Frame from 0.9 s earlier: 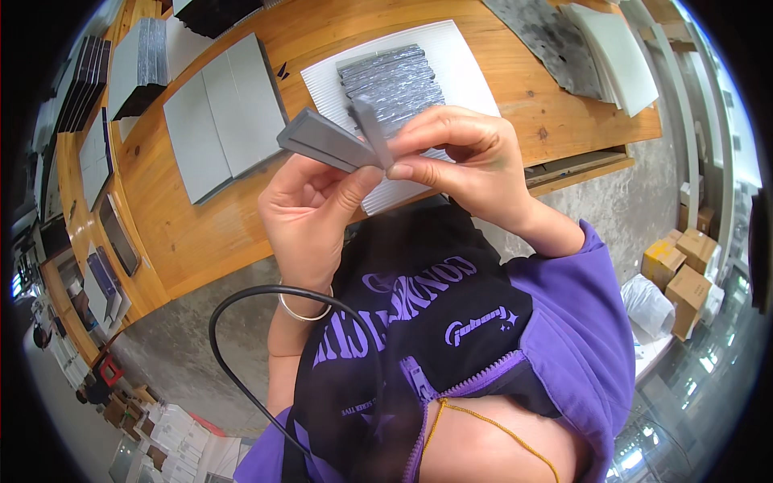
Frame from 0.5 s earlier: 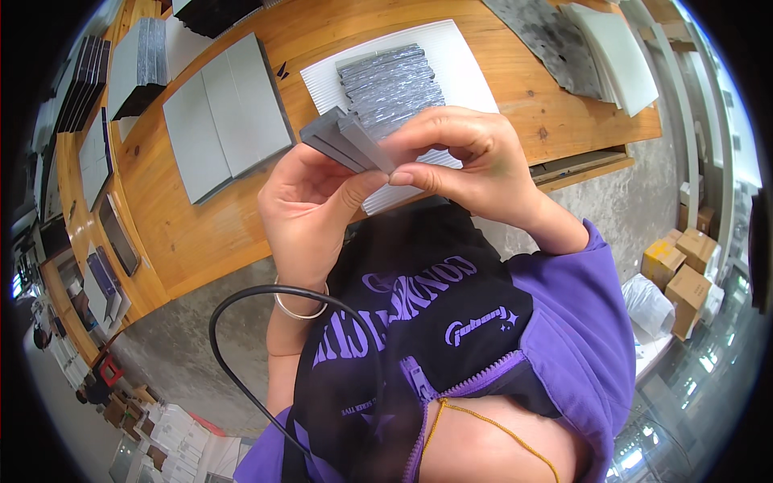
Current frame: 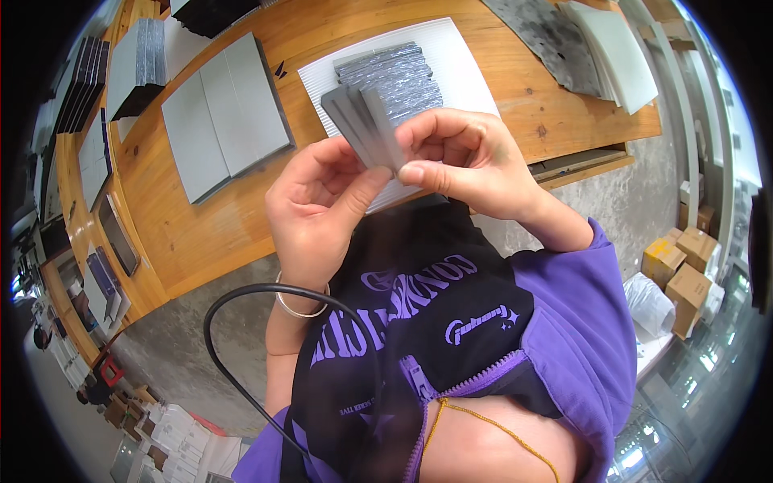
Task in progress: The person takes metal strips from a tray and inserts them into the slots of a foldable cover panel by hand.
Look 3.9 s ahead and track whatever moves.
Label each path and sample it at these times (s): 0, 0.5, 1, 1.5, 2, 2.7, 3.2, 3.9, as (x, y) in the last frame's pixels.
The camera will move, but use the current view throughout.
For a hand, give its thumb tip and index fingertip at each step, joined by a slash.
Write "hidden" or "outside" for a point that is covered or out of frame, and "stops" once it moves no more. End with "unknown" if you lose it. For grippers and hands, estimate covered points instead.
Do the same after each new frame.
bundle of gray metal strips: (358, 128) (287, 127) (332, 130) (366, 146) (370, 147) (358, 136) (400, 194) (408, 159)
gray metal strip: (384, 130) (417, 152) (405, 154) hidden hidden hidden hidden hidden
left hand: (381, 174)/(363, 141) (317, 160)/(303, 130) (368, 173)/(347, 141) (393, 191)/(366, 150) (394, 189)/(375, 158) (388, 185)/(360, 155) (409, 215)/(359, 168) (397, 181)/(374, 150)
right hand: (410, 174)/(392, 149) (469, 153)/(456, 138) (423, 181)/(411, 142) (409, 185)/(395, 164) (415, 178)/(399, 160) (400, 180)/(388, 164) (449, 211)/(438, 179) (463, 162)/(438, 146)

